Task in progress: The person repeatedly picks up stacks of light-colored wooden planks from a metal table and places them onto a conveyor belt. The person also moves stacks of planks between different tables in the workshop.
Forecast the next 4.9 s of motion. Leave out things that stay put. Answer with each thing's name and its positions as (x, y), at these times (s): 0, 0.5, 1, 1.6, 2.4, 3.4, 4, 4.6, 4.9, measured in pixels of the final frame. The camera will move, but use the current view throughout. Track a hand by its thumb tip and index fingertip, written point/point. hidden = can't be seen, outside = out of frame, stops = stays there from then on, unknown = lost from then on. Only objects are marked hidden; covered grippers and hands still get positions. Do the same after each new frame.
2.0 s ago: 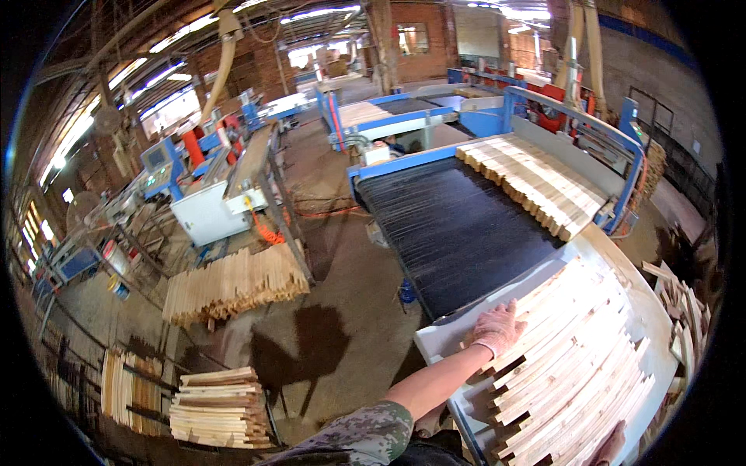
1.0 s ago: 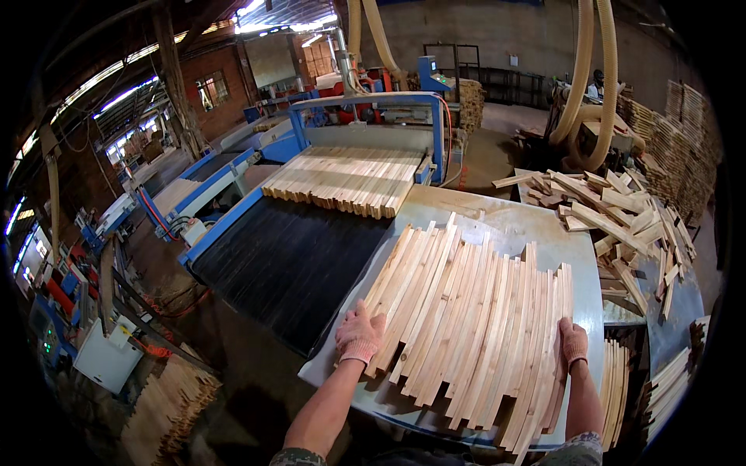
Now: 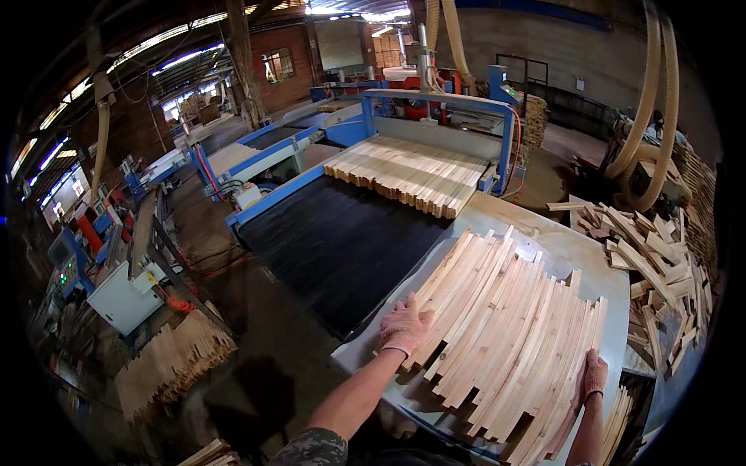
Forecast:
batch of knotty pale wooden planks: (504, 338) (507, 335) (511, 327) (498, 321) (503, 323) stops

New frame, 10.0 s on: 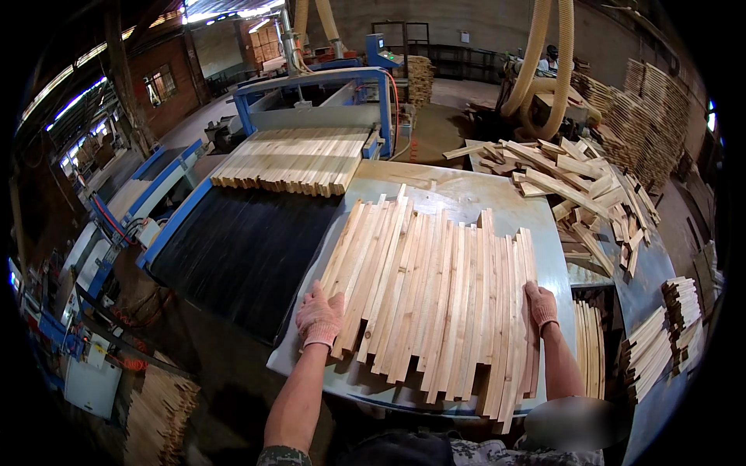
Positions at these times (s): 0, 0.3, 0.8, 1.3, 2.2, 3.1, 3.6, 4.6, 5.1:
batch of knotty pale wooden planks: (431, 297) (432, 298) (433, 298) (432, 299) (418, 295) (247, 242) (234, 238) hidden hidden
left hand: (340, 296)/(313, 283) (340, 296)/(312, 283) (340, 296)/(313, 284) (340, 296)/(313, 284) (349, 302)/(325, 284) (213, 250)/(204, 240) (185, 239)/(178, 232) (380, 419)/(376, 418) (410, 431)/(404, 429)
right hand: (530, 283)/(530, 295) (530, 284)/(530, 296) (530, 283)/(529, 296) (529, 283)/(530, 297) (533, 311)/(537, 327) (326, 277)/(345, 291) (260, 257)/(276, 269) outside outside

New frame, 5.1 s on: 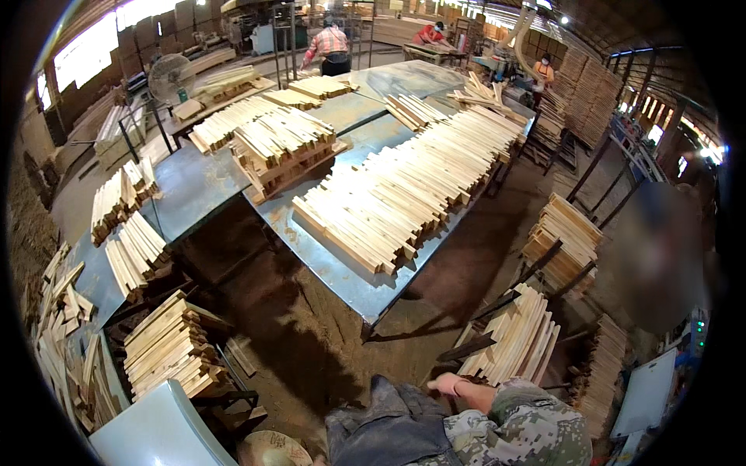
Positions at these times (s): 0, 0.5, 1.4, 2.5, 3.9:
batch of pale wooden planks: (361, 216) (361, 216) (354, 219) (332, 249) outside
left hand: (322, 445)/(326, 450) (287, 356)/(287, 362) (303, 265)/(298, 275) (307, 299)/(309, 304) outside
right hand: (429, 390)/(438, 390) (419, 279)/(433, 268) (428, 246)/(434, 238) (379, 239)/(379, 243) (226, 459)/(228, 461)

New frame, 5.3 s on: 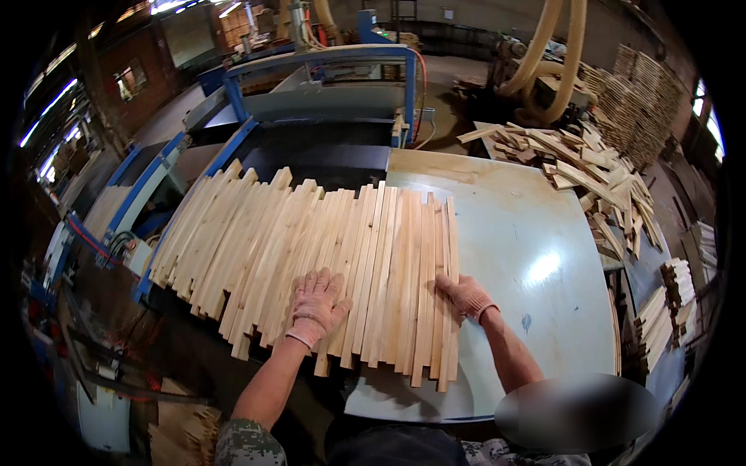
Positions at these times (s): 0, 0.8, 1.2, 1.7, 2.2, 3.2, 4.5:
batch of pale wooden planks: (387, 277) (384, 280) (428, 285) (424, 274) (422, 273) (410, 287) (410, 287)
left hand: (345, 302)/(334, 275) (354, 302)/(345, 276) (350, 305)/(339, 276) (206, 273)/(184, 252) (142, 263)/(127, 253) (281, 402)/(298, 405) (531, 448)/(526, 440)
right hand: (437, 283)/(441, 284) (367, 270)/(388, 245) (383, 268)/(401, 244) (389, 276)/(403, 243) (387, 288)/(408, 254) (307, 400)/(325, 380) outside

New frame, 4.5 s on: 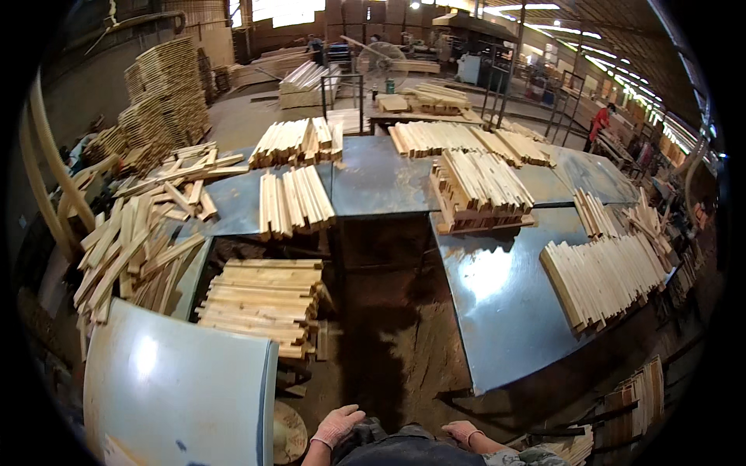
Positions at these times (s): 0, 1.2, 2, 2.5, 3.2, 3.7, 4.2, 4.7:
small bundle of wooden strips: (319, 133) (319, 133) (323, 132) (323, 137) (466, 160) (502, 185) (490, 188) (490, 188)
left hand: (362, 412)/(357, 407) (368, 221)/(358, 227) (334, 143)/(316, 137) (323, 142)/(313, 139) (437, 167)/(441, 162) (479, 202)/(487, 189) (403, 180)/(396, 176) (315, 167)/(301, 170)
right hand: (445, 432)/(444, 434) (411, 244)/(413, 250) (409, 223)/(408, 227) (394, 215)/(397, 227) (401, 221)/(403, 229) (420, 245)/(419, 243) (408, 220)/(408, 227) (366, 183)/(370, 189)

